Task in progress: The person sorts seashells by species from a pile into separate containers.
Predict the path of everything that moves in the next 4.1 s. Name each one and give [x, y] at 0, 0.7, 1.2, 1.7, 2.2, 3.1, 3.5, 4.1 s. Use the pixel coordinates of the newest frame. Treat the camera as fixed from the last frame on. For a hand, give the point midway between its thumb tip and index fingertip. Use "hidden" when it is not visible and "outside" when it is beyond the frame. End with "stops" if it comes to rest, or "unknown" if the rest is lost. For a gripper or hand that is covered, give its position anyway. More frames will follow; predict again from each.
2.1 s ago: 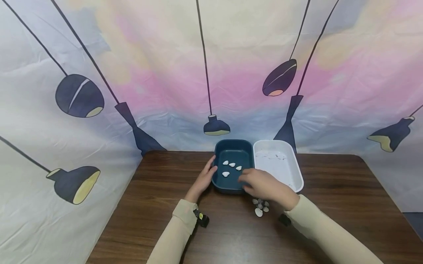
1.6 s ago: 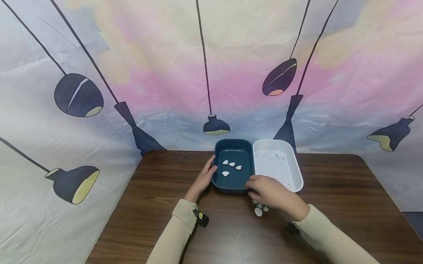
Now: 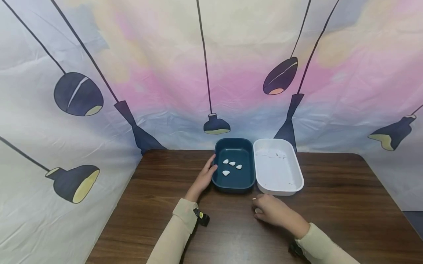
large white seashell: [258, 211] [252, 212] [248, 205] [244, 192] [241, 181] [236, 176] stops
right hand: [250, 216] [244, 216] [239, 208] [235, 195] [233, 183] [233, 180] [239, 184] [245, 195]

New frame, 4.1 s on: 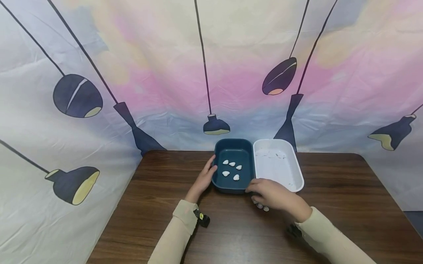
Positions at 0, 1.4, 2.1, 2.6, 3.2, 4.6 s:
small grey-beige seashell: [255, 201] hidden [255, 198] [264, 184] [267, 170] [265, 167]
right hand: [245, 196] [245, 205] [247, 201] [253, 188] [261, 173] [259, 181]

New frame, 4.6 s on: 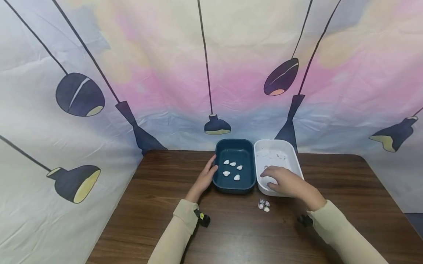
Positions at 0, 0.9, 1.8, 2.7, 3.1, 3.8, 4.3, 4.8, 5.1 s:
small grey-white seashell: [260, 206] [260, 206] [261, 206] [259, 205] [263, 199] [271, 187] [275, 179] [277, 175] [276, 171]
right hand: [259, 182] [257, 203] [252, 209] [251, 210] [255, 202] [262, 190] [268, 183] [271, 179] [270, 173]

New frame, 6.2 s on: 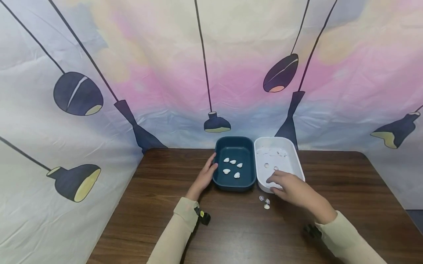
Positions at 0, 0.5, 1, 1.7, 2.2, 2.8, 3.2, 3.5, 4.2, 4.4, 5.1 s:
small cream seashell: [266, 206] [266, 206] [267, 207] [266, 209] [267, 204] [270, 186] [270, 179] [268, 175] hidden hidden [264, 171]
right hand: [265, 188] [260, 206] [259, 210] [258, 212] [258, 208] [262, 190] [262, 183] [261, 180] [260, 178] [260, 178] [258, 184]

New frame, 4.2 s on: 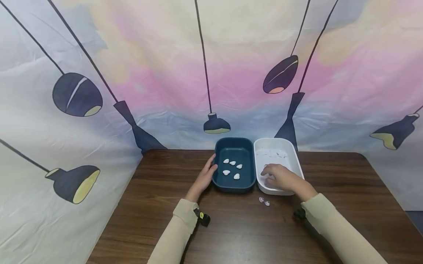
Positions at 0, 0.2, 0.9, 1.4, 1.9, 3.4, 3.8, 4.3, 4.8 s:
small purple-grey seashell: [267, 203] [267, 203] [267, 203] [267, 204] [267, 204] hidden [272, 198] [273, 182] [273, 176]
right hand: [259, 179] [260, 180] [257, 185] [255, 198] [261, 207] [262, 207] [263, 201] [265, 185] [266, 179]

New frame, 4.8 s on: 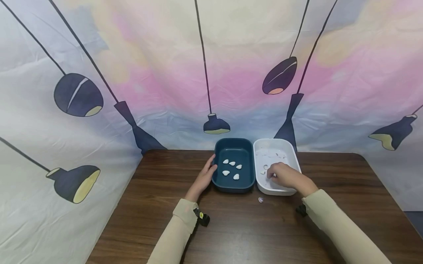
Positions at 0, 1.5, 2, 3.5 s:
right hand: [266, 179] [256, 195] [254, 207] [258, 203]

